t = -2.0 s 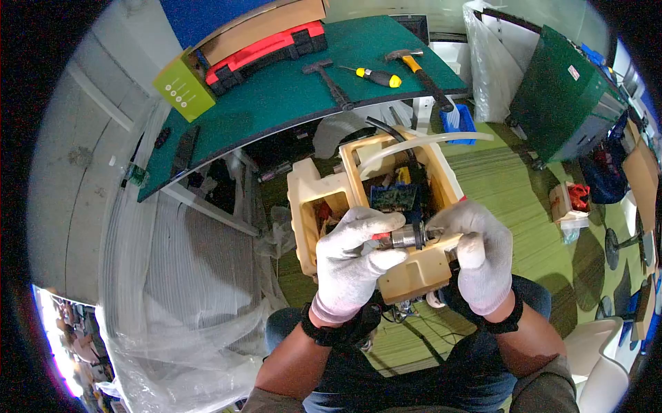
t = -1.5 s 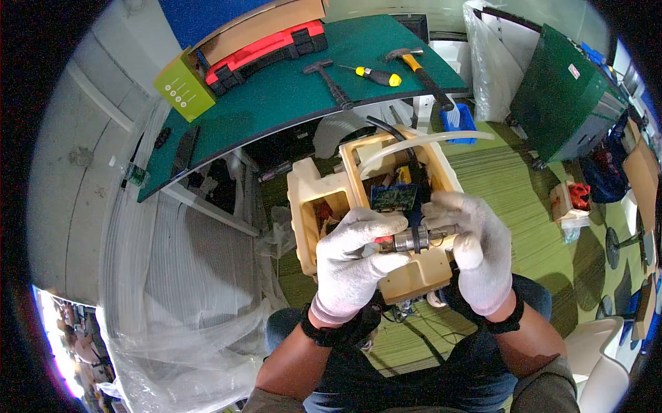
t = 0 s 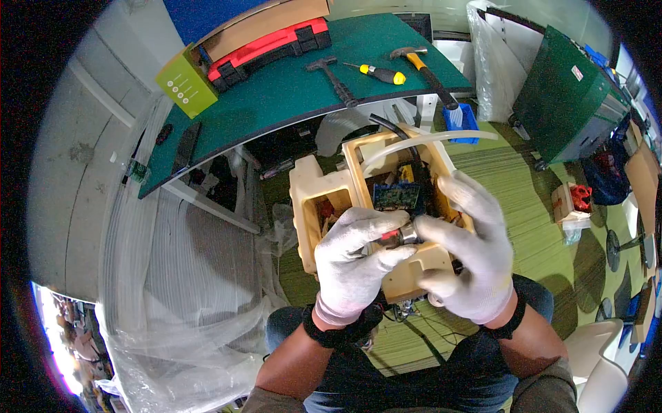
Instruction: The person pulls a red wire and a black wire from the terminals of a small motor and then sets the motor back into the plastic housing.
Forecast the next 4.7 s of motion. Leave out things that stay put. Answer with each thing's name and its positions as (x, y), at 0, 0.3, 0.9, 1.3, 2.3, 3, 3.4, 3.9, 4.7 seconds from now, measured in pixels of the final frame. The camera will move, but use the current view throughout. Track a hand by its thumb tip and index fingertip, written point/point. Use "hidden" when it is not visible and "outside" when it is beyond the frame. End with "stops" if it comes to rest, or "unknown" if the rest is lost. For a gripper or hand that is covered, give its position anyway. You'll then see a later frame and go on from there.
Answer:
right hand: (416, 267)/(430, 226) (441, 261)/(456, 245) (440, 230)/(437, 230) (442, 225)/(443, 217) (447, 254)/(455, 231) (448, 251)/(454, 236) (437, 273)/(435, 223) (472, 278)/(446, 211) (455, 256)/(445, 219)

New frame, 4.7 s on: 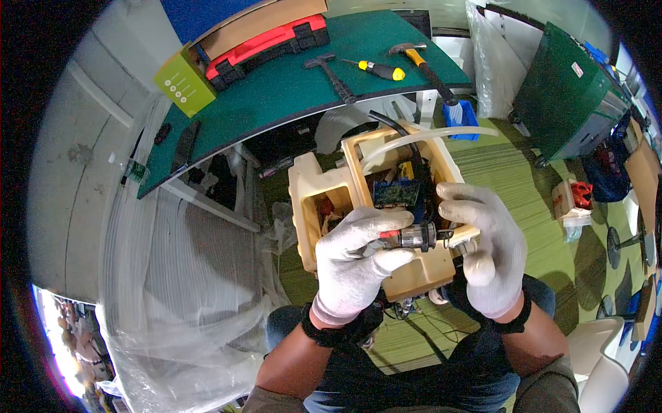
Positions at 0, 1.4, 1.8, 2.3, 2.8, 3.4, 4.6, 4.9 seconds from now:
small metal motor with red and black wires: (417, 236) (420, 230) (422, 234) (417, 228) (418, 230) (417, 227) (414, 219) (413, 219)
left hand: (416, 260)/(404, 221) (404, 246)/(398, 218) (404, 248)/(400, 220) (400, 241)/(395, 218) (403, 240)/(395, 218) (407, 242)/(400, 217) (402, 237)/(395, 214) (403, 237)/(393, 215)
right hand: (456, 254)/(446, 216) (424, 253)/(428, 208) (438, 264)/(433, 200) (467, 272)/(441, 198) (515, 202)/(459, 182) (416, 296)/(426, 208) (430, 293)/(435, 227) (480, 276)/(470, 249)

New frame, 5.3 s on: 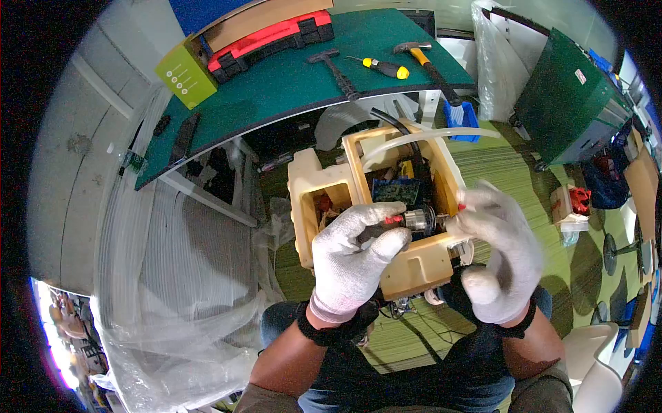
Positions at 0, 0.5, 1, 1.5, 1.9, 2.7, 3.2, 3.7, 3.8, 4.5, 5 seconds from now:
small metal motor with red and black wires: (417, 219) (414, 217) (415, 217) (414, 220) (416, 221) (420, 227) (420, 230) (419, 229) (420, 228) (420, 229) (405, 211)
left hand: (404, 236)/(397, 214) (400, 234)/(392, 213) (402, 234)/(394, 214) (401, 233)/(393, 213) (400, 232)/(397, 216) (402, 235)/(398, 216) (403, 240)/(401, 217) (403, 239)/(401, 216) (402, 240)/(398, 220) (404, 237)/(396, 217) (386, 223)/(386, 208)
right hand: (456, 274)/(461, 224) (480, 275)/(472, 253) (462, 251)/(465, 231) (439, 288)/(438, 231) (507, 216)/(455, 182) (532, 213)/(475, 161) (476, 219)/(458, 184) (454, 301)/(439, 208) (498, 220)/(474, 155) (467, 223)/(462, 184) (429, 404)/(442, 354)

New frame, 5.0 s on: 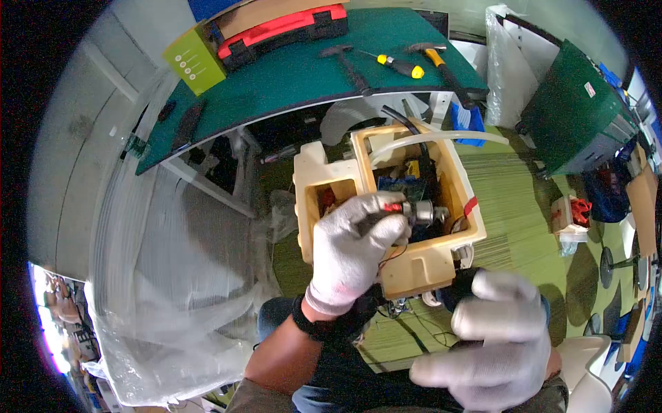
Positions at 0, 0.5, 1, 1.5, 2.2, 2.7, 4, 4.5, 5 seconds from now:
small metal motor with red and black wires: (418, 212) (422, 217) (430, 223) (440, 235) (436, 233) (429, 220) (428, 221) (415, 211) (418, 212)
left hand: (399, 223)/(399, 207) (404, 227)/(401, 210) (413, 239)/(409, 214) (424, 248)/(420, 221) (421, 244)/(415, 218) (414, 234)/(408, 211) (413, 235)/(405, 213) (397, 226)/(393, 209) (404, 228)/(396, 209)
right hand: (438, 406)/(452, 357) (466, 365)/(480, 299) (457, 285)/(481, 256) (429, 264)/(439, 210) (437, 257)/(451, 217) (445, 270)/(464, 220) (434, 264)/(457, 199) (455, 302)/(499, 291) (442, 265)/(458, 217)

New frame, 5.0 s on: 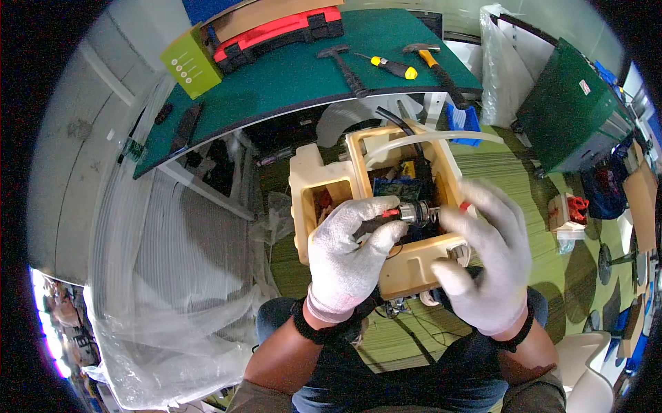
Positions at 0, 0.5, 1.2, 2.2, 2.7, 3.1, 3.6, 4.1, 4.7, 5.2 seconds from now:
small metal motor with red and black wires: (412, 212) (413, 213) (413, 214) (413, 214) (420, 218) (425, 224) (421, 229) (411, 232) (413, 232) (408, 225)
left hand: (398, 227)/(390, 209) (397, 229)/(390, 210) (395, 229)/(389, 211) (399, 229)/(388, 208) (405, 231)/(395, 211) (412, 239)/(405, 213) (409, 244)/(407, 218) (397, 241)/(396, 218) (399, 243)/(397, 220) (396, 237)/(393, 217)
right hand: (436, 263)/(450, 215) (452, 274)/(487, 276) (445, 266)/(481, 271) (436, 246)/(452, 205) (421, 249)/(434, 190) (426, 245)/(434, 204) (422, 256)/(433, 209) (426, 306)/(421, 243) (449, 239)/(461, 199) (436, 292)/(457, 273)

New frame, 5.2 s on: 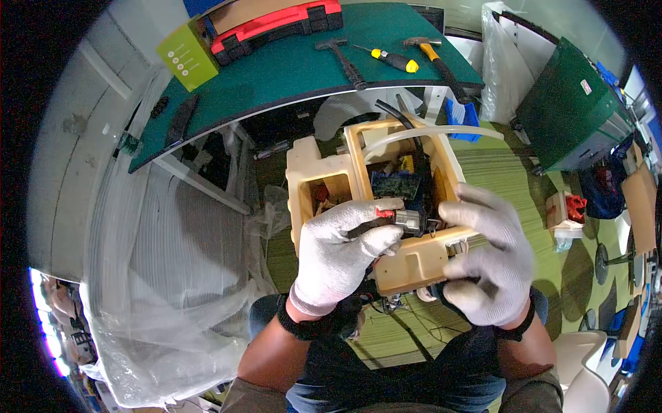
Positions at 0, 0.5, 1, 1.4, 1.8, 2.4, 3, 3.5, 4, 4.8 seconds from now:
small metal motor with red and black wires: (410, 220) (408, 218) (416, 234) (410, 229) (411, 226) (412, 231) (412, 231) (410, 225) (410, 234) (412, 232)
right hand: (438, 290)/(460, 271) (443, 271)/(462, 261) (432, 231)/(439, 197) (480, 250)/(453, 192) (429, 298)/(449, 253) (424, 296)/(430, 236) (444, 279)/(447, 210) (430, 309)/(439, 256) (475, 201)/(466, 178) (495, 178)/(481, 151)

